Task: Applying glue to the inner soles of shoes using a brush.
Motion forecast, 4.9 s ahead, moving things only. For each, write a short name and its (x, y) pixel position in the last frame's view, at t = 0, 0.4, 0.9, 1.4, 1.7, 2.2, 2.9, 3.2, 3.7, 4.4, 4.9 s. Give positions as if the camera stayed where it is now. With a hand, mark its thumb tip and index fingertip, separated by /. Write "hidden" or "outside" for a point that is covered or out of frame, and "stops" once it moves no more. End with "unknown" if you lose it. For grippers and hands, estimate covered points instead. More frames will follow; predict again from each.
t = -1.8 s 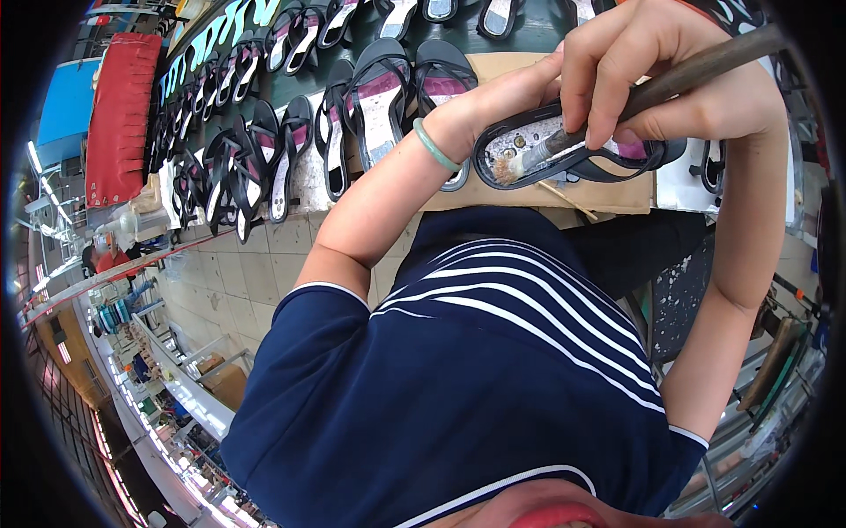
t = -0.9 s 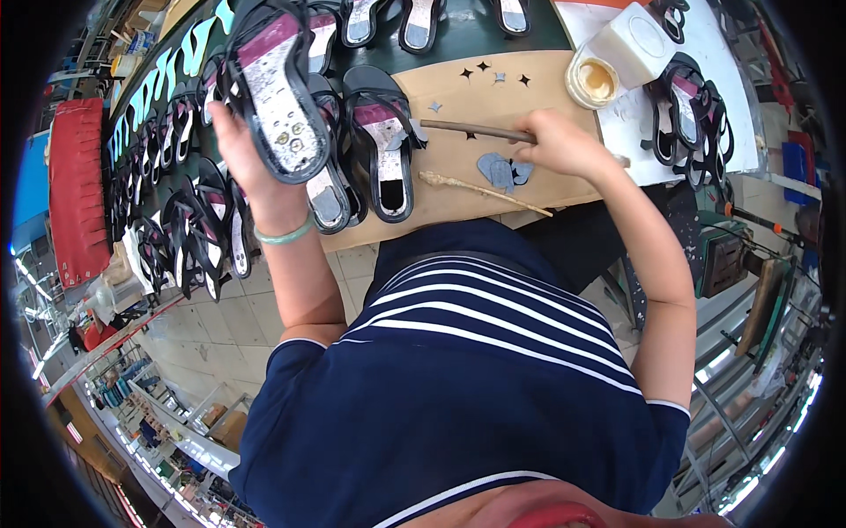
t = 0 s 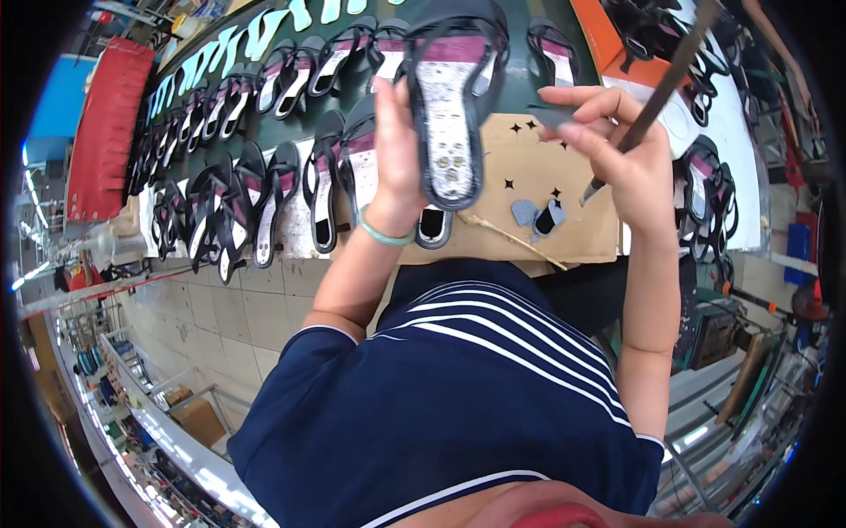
long-handled glue brush: (650, 112) (511, 207) (477, 170) (466, 200) (467, 216) (569, 114) (562, 63) (573, 57) (666, 112) (721, 299) (700, 249)
black strappy sandal with purple and white insole: (449, 99) (473, 106) (474, 110) (481, 112) (488, 120) (439, 106) (480, 14) (522, 37) (536, 44) stops
black strappy sandal with grey heel pad: (501, 14) (501, 14) (501, 14) (501, 14) (501, 14) (501, 14) (501, 14) (501, 14) (501, 14) (500, 41) (488, 40)
black strappy sandal with grey heel pad: (555, 55) (555, 55) (555, 55) (555, 55) (555, 55) (555, 55) (553, 41) (575, 56) (578, 66) stops
small grey and black heel pad: (553, 116) (473, 166) (474, 191) (482, 183) (485, 192) (427, 151) (492, 39) (532, 65) (544, 72) stops
left hand: (377, 78)/(445, 67) (407, 79)/(474, 69) (407, 87)/(469, 79) (420, 95)/(480, 93) (430, 99)/(486, 104) (388, 69)/(446, 86) outside/(482, 11) (512, 23)/(519, 37) (532, 70)/(525, 64) (482, 30)/(489, 43) outside/(373, 1)
right hand: (566, 128)/(577, 120) (499, 186)/(504, 177) (490, 184)/(487, 155) (503, 192)/(495, 172) (509, 197)/(508, 188) (581, 157)/(583, 155) (558, 85)/(592, 69) (576, 87)/(606, 78) (654, 57)/(637, 43) (743, 276)/(731, 239) (748, 264)/(725, 212)

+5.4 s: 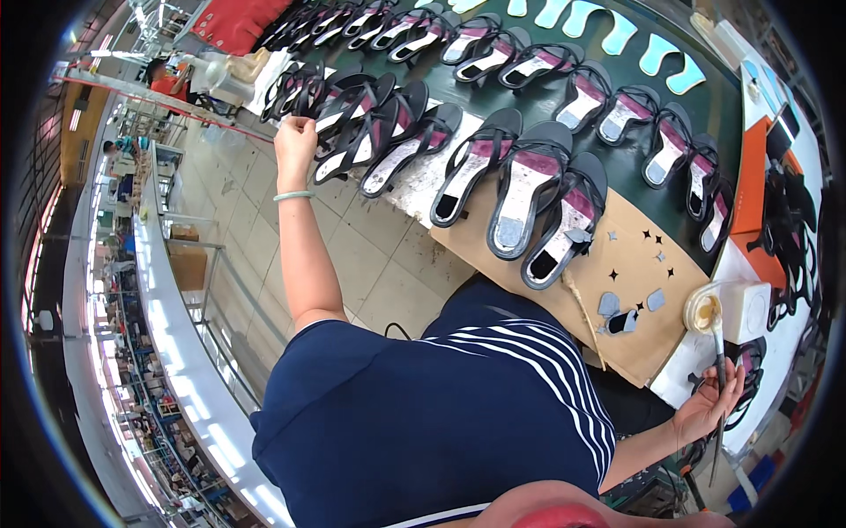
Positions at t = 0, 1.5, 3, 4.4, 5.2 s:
long-handled glue brush: (720, 389) (750, 354) (702, 322) (661, 287) (650, 289)
black strappy sandal with purple and white insole: hidden (565, 66) (650, 202) (650, 205) (641, 193)
left hand: (317, 123)/(308, 123) (548, 66)/(588, 58) (635, 150)/(667, 196) (627, 163)/(663, 186) (614, 150)/(650, 176)
right hand: (732, 387)/(738, 364) (733, 329)/(724, 331) (699, 287)/(706, 267) (662, 233)/(680, 219) (656, 237)/(675, 223)

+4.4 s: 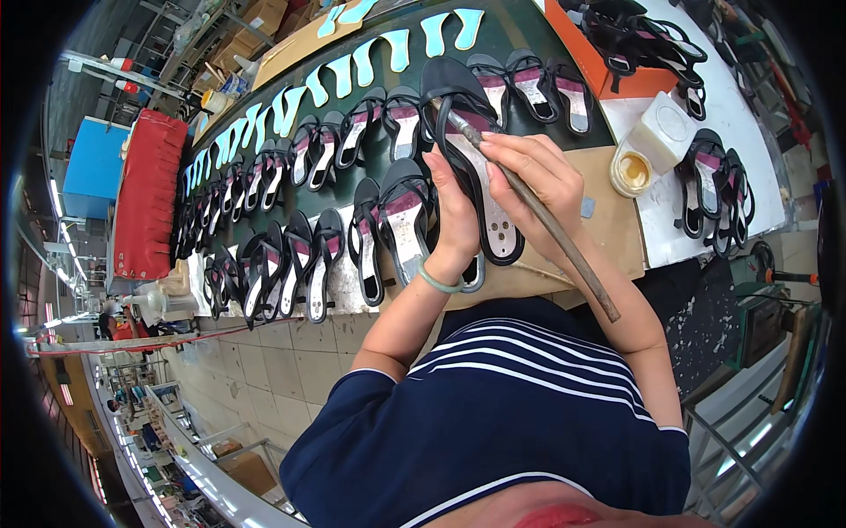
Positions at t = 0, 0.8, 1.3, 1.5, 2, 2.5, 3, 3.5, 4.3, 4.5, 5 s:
long-handled glue brush: (531, 205) (531, 214) (527, 225) (526, 225) (520, 247) (533, 237) (517, 216) (515, 190) (543, 148) (545, 138) (560, 140)
black strappy sandal with purple and white insole: (473, 161) (463, 159) (455, 158) (452, 157) (440, 156) (437, 161) (433, 163) (437, 167) (454, 171) (454, 173) (454, 179)
left hand: (422, 156)/(475, 136) (411, 156)/(462, 140) (401, 163)/(449, 132) (401, 166)/(451, 131) (388, 182)/(428, 139) (381, 173)/(423, 136) (389, 168)/(444, 139) (386, 167)/(450, 148) (402, 164)/(461, 142) (403, 166)/(461, 147) (395, 169)/(461, 145)
right hand: (493, 171)/(492, 147) (498, 176)/(497, 153) (496, 179)/(497, 156) (497, 179)/(496, 157) (489, 194)/(490, 172) (495, 204)/(494, 178) (482, 182)/(481, 160) (477, 169)/(473, 150) (495, 139)/(483, 124) (501, 133)/(489, 121) (506, 141)/(494, 132)

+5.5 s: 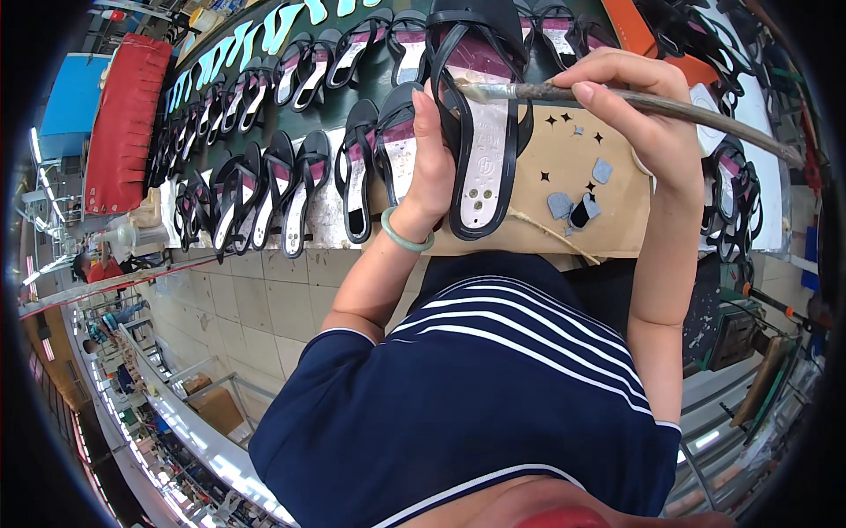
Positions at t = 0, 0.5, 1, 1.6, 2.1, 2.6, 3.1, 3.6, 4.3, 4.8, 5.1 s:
long-handled glue brush: (634, 100) (600, 177) (561, 242) (594, 170) (587, 137) (598, 127) (624, 144) (667, 171) (544, 193) (524, 211) (534, 214)
black strappy sandal with purple and white insole: (481, 112) (443, 96) (424, 90) (449, 101) (488, 110) (523, 154) (516, 164) (464, 91) (439, 86) (410, 81) (393, 84)
left hand: (406, 87)/(498, 84) (360, 88)/(446, 65) (334, 79)/(398, 46) (374, 42)/(474, 48) (476, 31)/(529, 53) (535, 131)/(573, 105) (560, 98)/(569, 135) (408, 47)/(482, 60) (390, 106)/(438, 65) (397, 133)/(396, 84) (385, 146)/(370, 88)
right hand: (579, 91)/(568, 87) (556, 154)/(549, 142) (533, 223)/(523, 205) (576, 189)/(548, 170) (592, 169)/(556, 158) (595, 157)/(554, 157) (616, 176)/(582, 172) (655, 167)/(652, 128) (508, 146)/(517, 125) (489, 151)/(500, 132) (501, 161)/(506, 140)

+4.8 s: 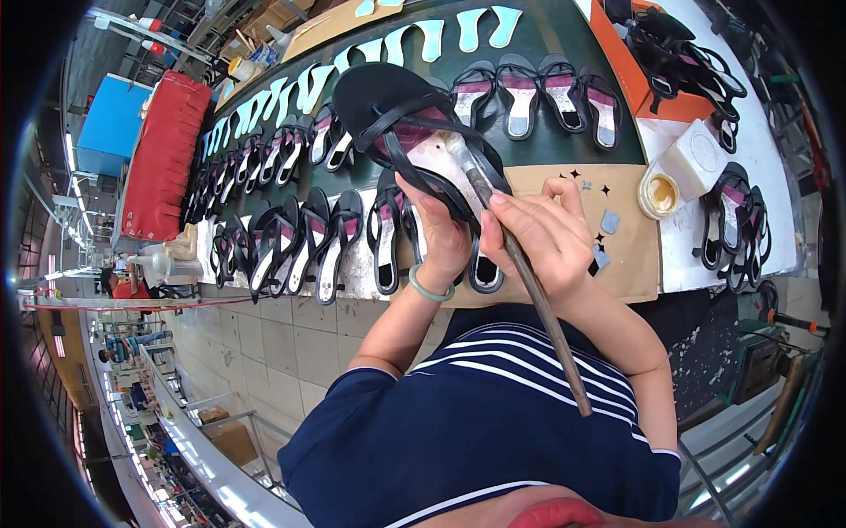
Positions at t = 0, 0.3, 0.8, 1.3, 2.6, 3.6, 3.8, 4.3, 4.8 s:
long-handled glue brush: (522, 264) (529, 266) (537, 284) (543, 293) (550, 315) (763, 254) (787, 262) (669, 170) (679, 168)
black strappy sandal with purple and white insole: (430, 152) (415, 155) (405, 157) (401, 154) (358, 158) (425, 142) (466, 152) (532, 153) (532, 170)
left hand: (419, 199)/(419, 154) (408, 210)/(397, 157) (386, 219)/(397, 154) (371, 215)/(386, 150) (335, 206)/(344, 144) (375, 139)/(425, 117) (408, 125)/(465, 116) (470, 138)/(531, 122) (474, 139)/(541, 130)
right hand: (493, 214)/(499, 199) (502, 222)/(503, 205) (511, 250)/(515, 233) (521, 262)/(525, 249) (524, 273)/(532, 270) (763, 221)/(731, 220) (778, 214)/(753, 216) (614, 164)/(605, 141) (643, 142)/(621, 131)

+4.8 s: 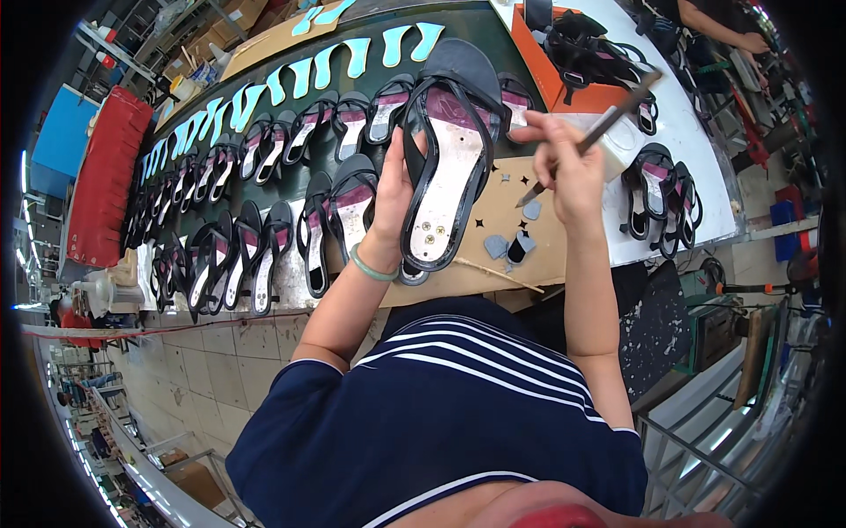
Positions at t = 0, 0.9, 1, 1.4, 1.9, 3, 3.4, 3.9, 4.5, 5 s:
long-handled glue brush: (588, 139) (638, 180) (651, 184) (641, 200) (539, 223) (518, 226) (509, 237) (517, 246) (641, 226) (731, 252)
black strappy sandal with purple and white insole: (447, 156) (439, 158) (438, 160) (449, 152) (458, 158) (450, 158) (440, 158) (430, 152) (437, 149) (392, 143)
left hand: (392, 131)/(454, 121) (400, 142)/(446, 139) (402, 143)/(450, 142) (428, 143)/(444, 136) (432, 150)/(453, 138) (424, 156)/(450, 143) (411, 164)/(454, 150) (417, 173)/(422, 144) (414, 151)/(408, 140) (358, 125)/(402, 128)
right hand: (550, 120)/(530, 114) (607, 168)/(602, 168) (622, 163)/(614, 160) (700, 195)/(676, 184) (506, 190)/(503, 168) (492, 180)/(496, 157) (481, 188)/(492, 165) (485, 194)/(499, 171) (578, 200)/(577, 204) (753, 252)/(728, 241)

